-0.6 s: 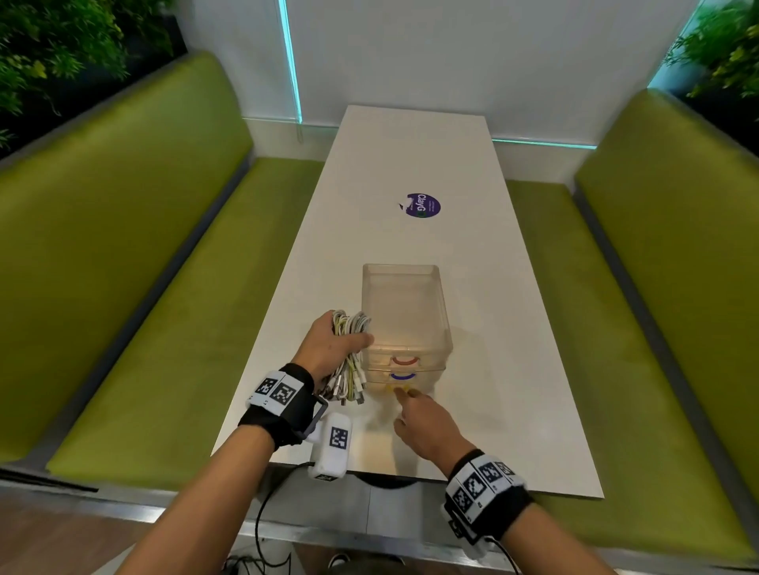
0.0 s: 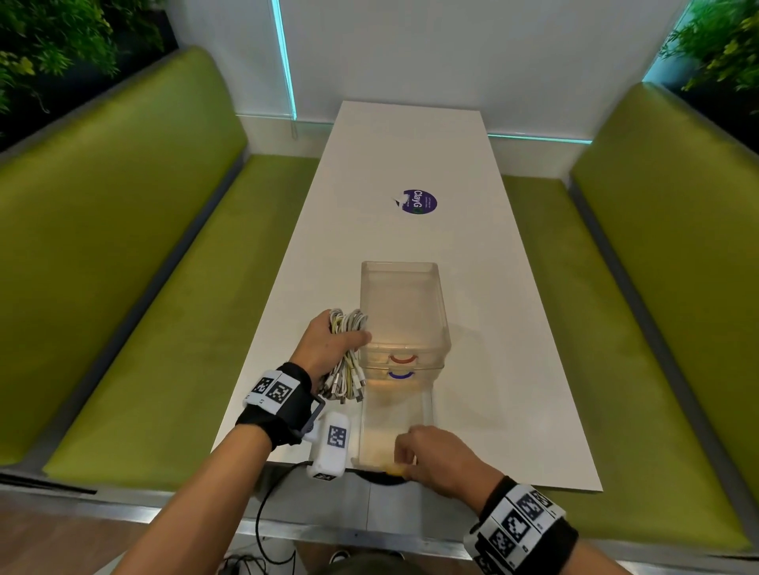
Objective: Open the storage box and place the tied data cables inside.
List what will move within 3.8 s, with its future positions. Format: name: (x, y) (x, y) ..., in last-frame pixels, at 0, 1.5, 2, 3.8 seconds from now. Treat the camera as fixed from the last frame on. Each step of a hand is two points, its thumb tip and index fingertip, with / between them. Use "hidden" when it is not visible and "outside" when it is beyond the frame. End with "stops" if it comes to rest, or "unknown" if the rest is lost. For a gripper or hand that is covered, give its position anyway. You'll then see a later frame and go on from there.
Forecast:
bundle of tied data cables: (345, 354) (398, 402) (382, 385) (371, 382)
clear drawer with yellow handle: (395, 429) (387, 431) (387, 431) (389, 385)
left hand: (369, 332)/(356, 324) (399, 336)/(394, 298) (389, 350)/(390, 312) (385, 345)/(391, 312)
right hand: (404, 464)/(400, 455) (430, 415)/(429, 411) (401, 410)/(405, 405) (396, 411)/(384, 397)

